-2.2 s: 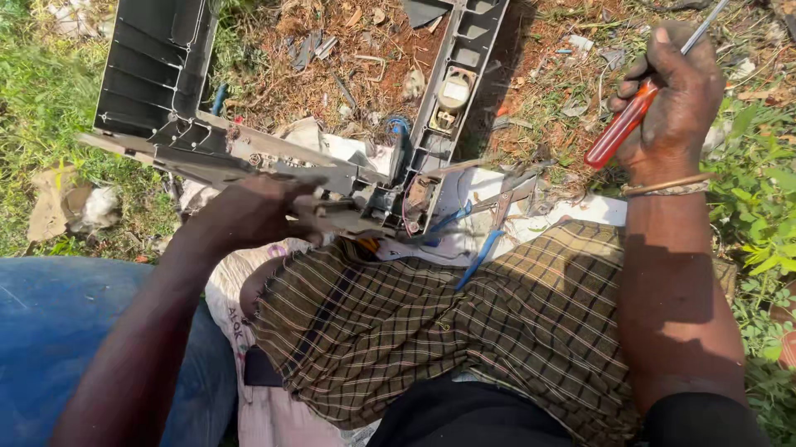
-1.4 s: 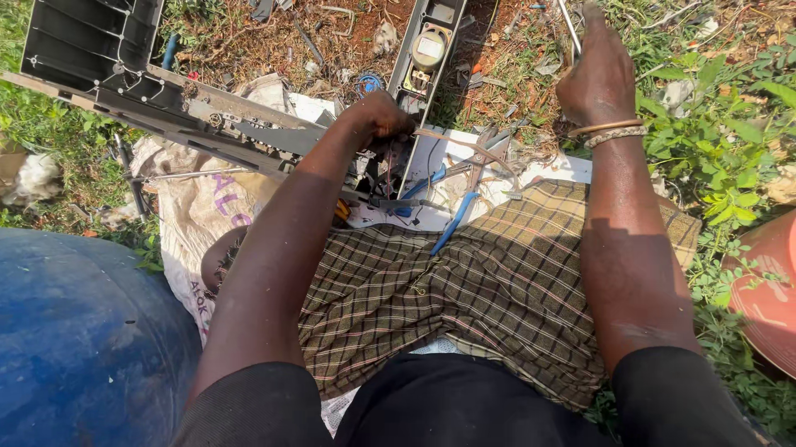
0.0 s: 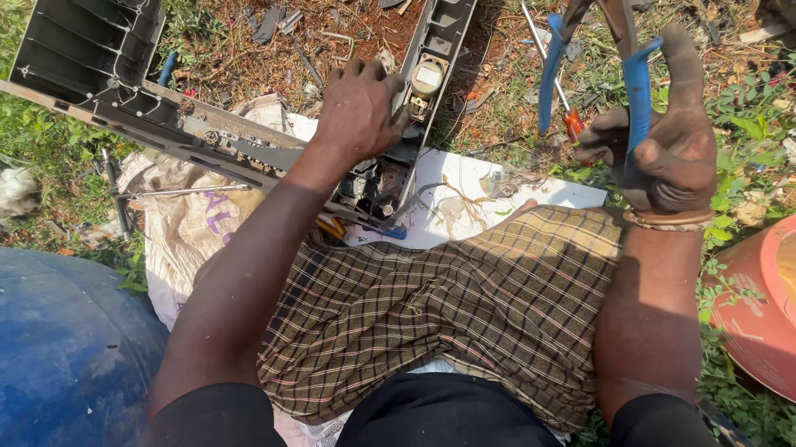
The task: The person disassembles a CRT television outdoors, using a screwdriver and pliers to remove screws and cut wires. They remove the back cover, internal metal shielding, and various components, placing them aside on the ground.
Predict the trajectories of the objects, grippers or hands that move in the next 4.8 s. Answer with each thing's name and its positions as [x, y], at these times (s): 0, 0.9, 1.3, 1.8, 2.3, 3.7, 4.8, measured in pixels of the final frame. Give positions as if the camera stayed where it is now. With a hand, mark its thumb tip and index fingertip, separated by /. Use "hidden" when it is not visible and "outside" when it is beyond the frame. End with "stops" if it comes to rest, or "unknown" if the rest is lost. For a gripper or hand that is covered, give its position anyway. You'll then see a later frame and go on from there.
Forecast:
blue-handled pliers: [599, 50] [699, 73] [639, 83] [490, 119] [428, 147] [535, 86] [446, 102]
bunch of wires with ribbon cable: [367, 174] [301, 150] [360, 188] [345, 167] [350, 175] [415, 144] [375, 113]
left hand: [409, 116]/[397, 95] [331, 40]/[304, 56] [371, 194]/[355, 183] [334, 158]/[327, 159] [339, 167]/[346, 147] [408, 165]/[403, 153] [375, 113]/[355, 121]
right hand: [642, 146]/[666, 43] [672, 124]/[700, 32] [626, 133]/[637, 44] [532, 162]/[505, 97] [464, 159]/[425, 125] [535, 137]/[565, 73] [495, 121]/[475, 68]

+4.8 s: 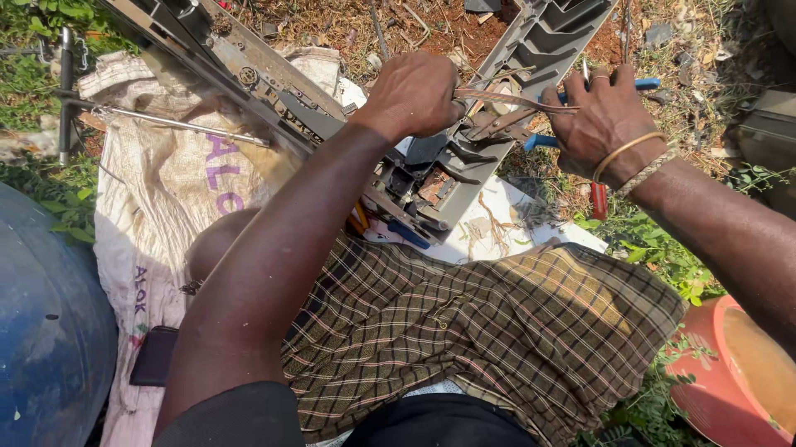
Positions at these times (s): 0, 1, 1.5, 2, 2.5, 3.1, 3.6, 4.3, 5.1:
gray plastic TV front frame: [274, 99] [274, 99] [274, 99] [256, 70] [295, 98] [297, 85] [281, 86] [292, 96] [297, 100]
red-handled screwdriver: [599, 196] [599, 196] [599, 196] [599, 196] [599, 196] [592, 136] [668, 115] [589, 160] [584, 164]
blue-handled pliers: [535, 114] [573, 202] [543, 197] [550, 166] [550, 172] stops
bunch of wires with ribbon cable: [463, 102] [541, 114] hidden hidden hidden hidden hidden hidden hidden
left hand: [452, 101]/[427, 103] [585, 43]/[580, 66] outside [214, 24]/[159, 6] [239, 50]/[173, 20] [262, 59]/[170, 25] [281, 90]/[174, 50] [289, 93]/[185, 49] [291, 108]/[191, 65]
right hand: [560, 146]/[558, 91] [511, 207]/[550, 167] [495, 202]/[530, 182] [528, 194]/[563, 157] [436, 236]/[439, 239] [591, 174]/[601, 175] [653, 148]/[679, 147] [644, 186]/[636, 158] [632, 194]/[622, 165]

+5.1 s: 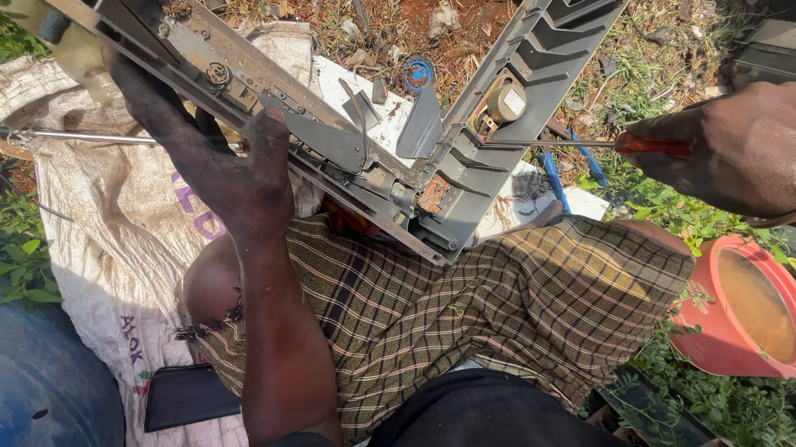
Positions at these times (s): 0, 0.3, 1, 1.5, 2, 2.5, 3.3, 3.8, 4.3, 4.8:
gray plastic TV front frame: [274, 106] [276, 103] [269, 106] [257, 108] [280, 108] [277, 103] [288, 113] [291, 117] [300, 122] [300, 122]
red-handled screwdriver: [599, 144] [599, 146] [589, 131] [594, 139] [609, 148] [610, 153] [629, 128] [672, 143] [590, 164] [611, 99]
small oval speaker: [504, 103] [504, 103] [504, 103] [504, 103] [504, 103] [504, 103] [504, 103] [504, 103] [509, 89] [505, 85]
left hand: [275, 127]/[139, 90] [275, 126]/[140, 89] [278, 117]/[143, 77] [286, 120]/[148, 69] [283, 115]/[134, 64] [279, 111]/[126, 63] [274, 118]/[130, 68] [268, 99]/[124, 60] [549, 110]/[498, 76] [527, 123]/[477, 88]
right hand: [647, 171]/[634, 138] [644, 172]/[642, 138] [659, 154]/[630, 128] [639, 163]/[638, 113] [650, 161]/[656, 122] [559, 140]/[587, 122] [562, 137]/[584, 114] [600, 123]/[611, 118] [615, 96]/[610, 97] [581, 84]/[574, 83]

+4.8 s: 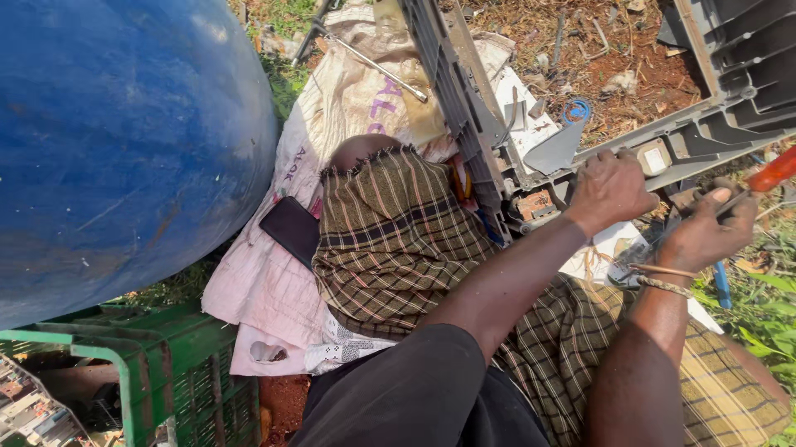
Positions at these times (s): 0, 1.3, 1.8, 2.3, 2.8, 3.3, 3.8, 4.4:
gray plastic TV front frame: [470, 93] [470, 93] [470, 93] [470, 93] [469, 82] [474, 77] [462, 84] [467, 78]
red-handled screwdriver: [746, 190] [706, 177] [695, 177] [688, 183] [690, 187] [692, 186] [684, 184] [685, 182]
small oval speaker: [649, 160] [650, 160] [671, 146] [677, 152] [669, 150] [658, 127] [635, 134] [638, 117]
left hand: [653, 197]/[620, 151] [647, 182]/[605, 160] [680, 167]/[642, 148] [716, 137]/[703, 105] [703, 149]/[712, 117] [672, 77]/[631, 75] [623, 116]/[591, 105] [642, 108]/[624, 110]
right hand: [725, 177]/[719, 174] [673, 163]/[670, 179] [669, 171]/[667, 181] [664, 188]/[671, 183] [659, 184]/[677, 181] [666, 175]/[682, 175] [659, 181]/[666, 186] [663, 175]/[671, 179]

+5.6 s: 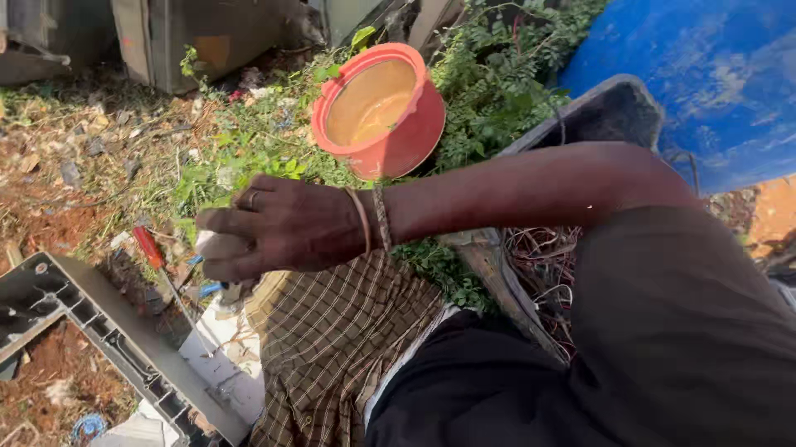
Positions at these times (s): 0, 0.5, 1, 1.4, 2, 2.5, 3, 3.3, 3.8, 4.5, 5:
gray plastic TV front frame: [131, 354] [131, 354] [131, 354] outside outside outside hidden hidden hidden hidden hidden
long gray power cord: [77, 206] [77, 206] [77, 206] [77, 206] [77, 206] [77, 206] [77, 206] [77, 206] [77, 206] [74, 191] [56, 214]

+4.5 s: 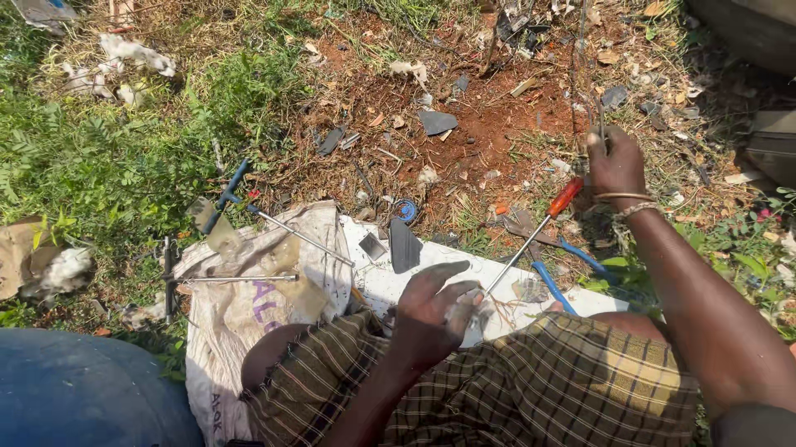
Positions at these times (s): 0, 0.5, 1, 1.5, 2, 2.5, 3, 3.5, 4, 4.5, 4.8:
long gray power cord: [597, 118] [641, 215] outside hidden outside outside outside outside outside hidden outside
left hand: [474, 299]/[474, 285] [644, 248]/[630, 189] [541, 421]/[512, 380] outside outside [665, 275]/[616, 242] [517, 407]/[464, 384] outside outside outside [365, 256]/[392, 253]
right hand: [586, 134]/[589, 154] [623, 262]/[603, 250] outside/[537, 398] [572, 65]/[522, 83] [586, 172]/[560, 166] [562, 371]/[533, 353] outside outside [412, 150]/[385, 146] [476, 372]/[450, 363] outside

